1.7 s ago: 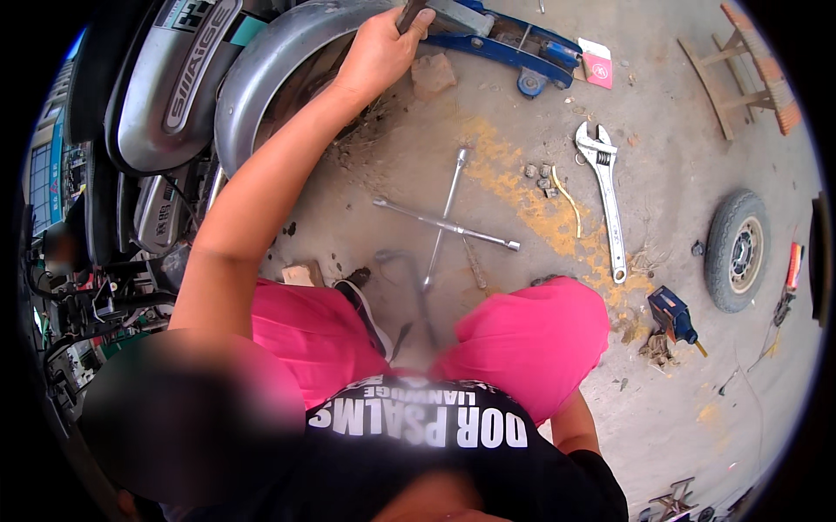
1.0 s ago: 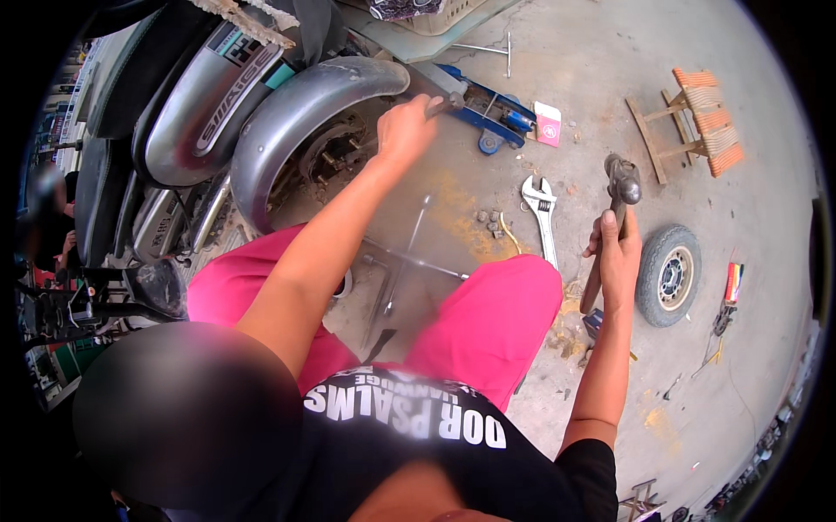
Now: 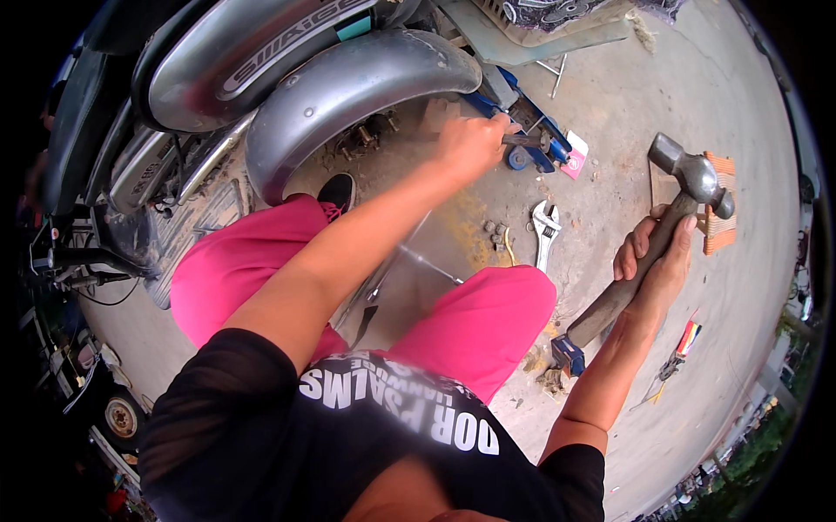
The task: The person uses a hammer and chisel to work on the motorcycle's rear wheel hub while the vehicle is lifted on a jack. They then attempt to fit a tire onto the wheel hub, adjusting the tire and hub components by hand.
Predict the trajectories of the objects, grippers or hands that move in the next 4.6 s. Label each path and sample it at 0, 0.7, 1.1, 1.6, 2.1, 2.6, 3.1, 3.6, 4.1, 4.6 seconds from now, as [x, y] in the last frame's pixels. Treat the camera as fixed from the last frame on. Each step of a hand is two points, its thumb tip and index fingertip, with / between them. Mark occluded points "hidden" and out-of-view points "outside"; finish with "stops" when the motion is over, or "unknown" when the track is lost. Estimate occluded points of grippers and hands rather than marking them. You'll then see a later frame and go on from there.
ball-peen hammer with wooden handle: [664, 228] [661, 219] [623, 217] [628, 214] [618, 218] [592, 201] [663, 219] [599, 203] [512, 206] [494, 282]
long steel chisel: [470, 140] [472, 137] [473, 136] [472, 148] [474, 132] [474, 126] [474, 130] [472, 138] [426, 192] [403, 216]
left hand: [502, 139]/[500, 133] [500, 137]/[498, 131] [501, 138]/[499, 129] [498, 149]/[498, 142] [497, 134]/[502, 123] [500, 130]/[498, 120] [501, 130]/[501, 123] [507, 138]/[502, 130] [461, 183]/[455, 179] [432, 208]/[426, 207]
right hand: [685, 216]/[643, 214] [677, 210]/[633, 210] [632, 199]/[595, 214] [659, 198]/[618, 202] [644, 203]/[603, 210] [617, 183]/[580, 199] [674, 197]/[633, 199] [623, 177]/[592, 199] [534, 180]/[512, 189] [509, 248]/[484, 254]

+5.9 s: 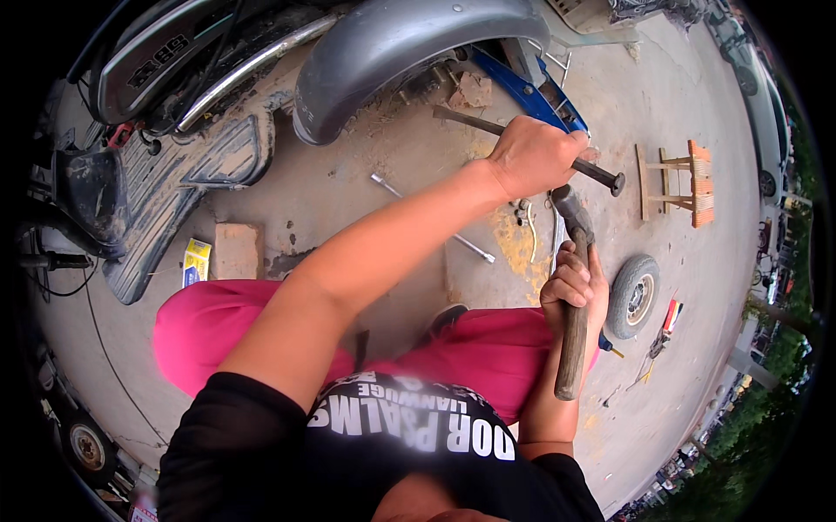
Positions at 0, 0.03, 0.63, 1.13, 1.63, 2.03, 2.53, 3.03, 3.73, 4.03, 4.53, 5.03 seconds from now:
ball-peen hammer with wooden handle: [576, 274] [579, 273] [591, 276] [594, 277] [634, 278] [624, 278] [662, 221] [640, 205] [640, 211] [674, 219] [672, 200] [772, 285]
long steel chisel: [533, 146] [536, 143] [544, 115] [540, 121] [551, 120] [540, 112] [527, 89] [515, 85] [514, 96] [512, 95] [506, 89] [504, 83]
left hand: [573, 162]/[575, 154] [575, 159]/[576, 151] [565, 123]/[568, 117] [556, 130]/[557, 124] [563, 123]/[570, 120] [556, 113]/[566, 107] [558, 91]/[554, 83] [539, 81]/[545, 73] [543, 95]/[548, 88] [558, 95]/[558, 86] [553, 92]/[550, 84] [539, 80]/[547, 73]
right hand: [596, 246]/[578, 245] [597, 245]/[580, 245] [606, 245]/[591, 247] [611, 249]/[596, 249] [651, 256]/[642, 251] [639, 253]/[630, 253] [659, 214]/[623, 202] [673, 214]/[629, 209] [665, 213]/[627, 212] [706, 248]/[659, 217] [704, 206]/[655, 205] [777, 302]/[724, 231]

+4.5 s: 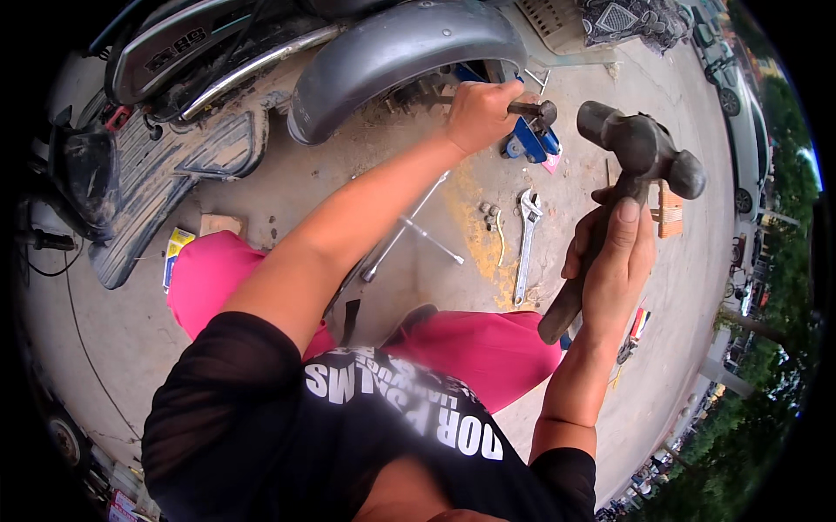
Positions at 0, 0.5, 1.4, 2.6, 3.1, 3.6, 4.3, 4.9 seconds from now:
ball-peen hammer with wooden handle: [619, 202] [717, 274] [600, 187] [474, 289] [474, 309] stops
long steel chisel: [486, 106] [484, 100] [492, 110] [373, 295] [369, 304] stops
short cream-colored cable: [502, 238] [502, 238] [502, 238] [502, 238] [502, 238] [502, 238] [508, 248] [491, 267]
left hand: [528, 110]/[526, 103] [517, 99]/[525, 93] [524, 108]/[523, 97] [393, 282]/[384, 275] [364, 205]/[352, 209] [349, 207]/[333, 222] [365, 204]/[351, 224] [385, 180]/[379, 196]
right hand: [648, 207]/[608, 209] [720, 287]/[669, 230] [607, 177]/[576, 196] [471, 271]/[477, 267] [439, 265]/[441, 256] [471, 250]/[473, 249] [511, 230]/[514, 234] [474, 178]/[475, 182]

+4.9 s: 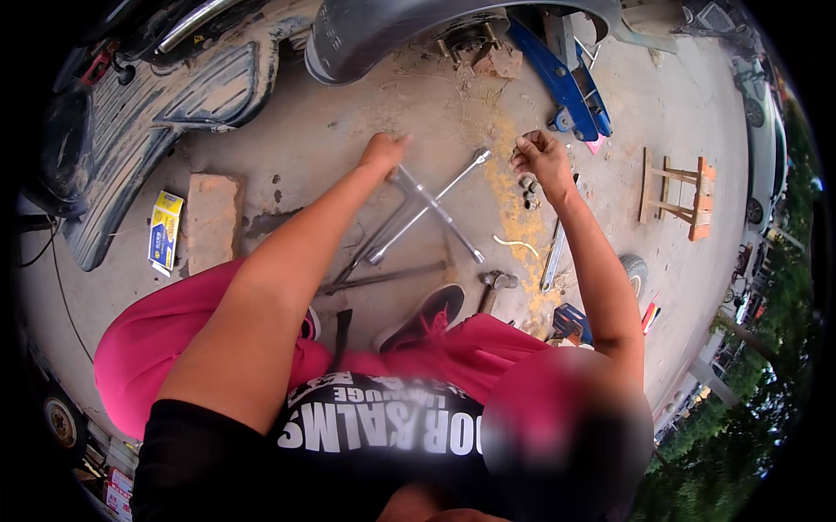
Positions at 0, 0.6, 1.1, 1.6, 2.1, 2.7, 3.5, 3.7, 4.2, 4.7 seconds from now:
thin metal wire: [513, 130] [485, 94] [461, 79] [440, 74] hidden hidden [448, 48] [446, 48] [450, 49] [447, 58]
left hand: [409, 134]/[400, 153] [439, 88]/[444, 96] [418, 82]/[424, 96] [413, 88]/[419, 101] [409, 84]/[419, 92] [416, 80]/[426, 90] [453, 51]/[443, 40] stops
right hand: [517, 142]/[517, 147] [481, 92]/[481, 98] [468, 79]/[471, 82] [458, 66]/[463, 73] [450, 51]/[455, 59] [454, 43]/[446, 52] [463, 71]/[466, 58] [455, 74]/[467, 54] [456, 72]/[464, 56] [454, 84]/[458, 68]

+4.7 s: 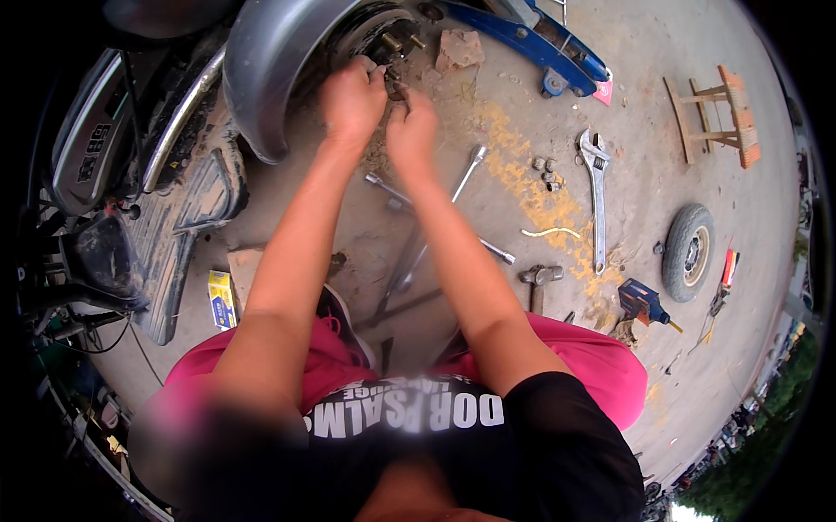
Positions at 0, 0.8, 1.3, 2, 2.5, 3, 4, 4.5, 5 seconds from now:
ball-peen hammer with wooden handle: [538, 287] [538, 287] [538, 287] [538, 287] [539, 288] [540, 289] [375, 115] [379, 128] [475, 182]
thin metal wire: [389, 78] [389, 65] [382, 66] [385, 66] [436, 108] [428, 112] hidden hidden hidden
left hand: [381, 69]/[370, 73] [377, 69]/[373, 63] [375, 74]/[370, 69] [377, 71]/[369, 69] [381, 86]/[372, 70] [390, 201]/[373, 193] [372, 233]/[347, 180] [371, 233]/[347, 181] [361, 210]/[353, 184]
right hand: [400, 102]/[398, 85] [405, 72]/[408, 59] [404, 54]/[403, 64] [399, 57]/[402, 63] [419, 68]/[420, 82] [533, 303]/[546, 301] [384, 126]/[407, 112] [386, 142]/[410, 127] [489, 182]/[503, 171]

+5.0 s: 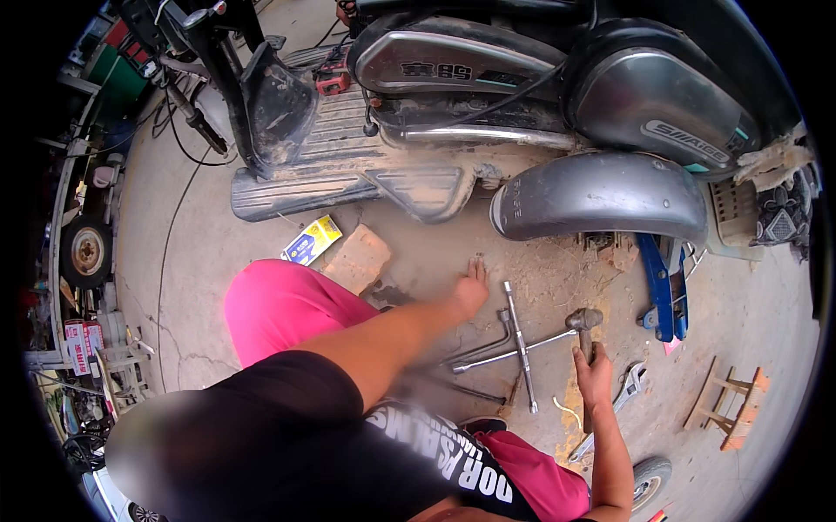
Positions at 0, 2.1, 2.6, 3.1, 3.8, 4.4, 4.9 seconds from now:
ball-peen hammer with wooden handle: [585, 350] [553, 433] stops
left hand: [473, 293]/[483, 272] [626, 174]/[642, 161] [624, 175]/[641, 162] [618, 162]/[636, 152] [626, 178]/[646, 166] [624, 179]/[645, 169] [611, 159]/[630, 147]
right hand: [577, 352]/[587, 351] [590, 239]/[595, 238] [590, 240]/[594, 238] [582, 249]/[594, 236] [571, 246]/[578, 236] [584, 237]/[582, 239] [574, 352]/[575, 344]

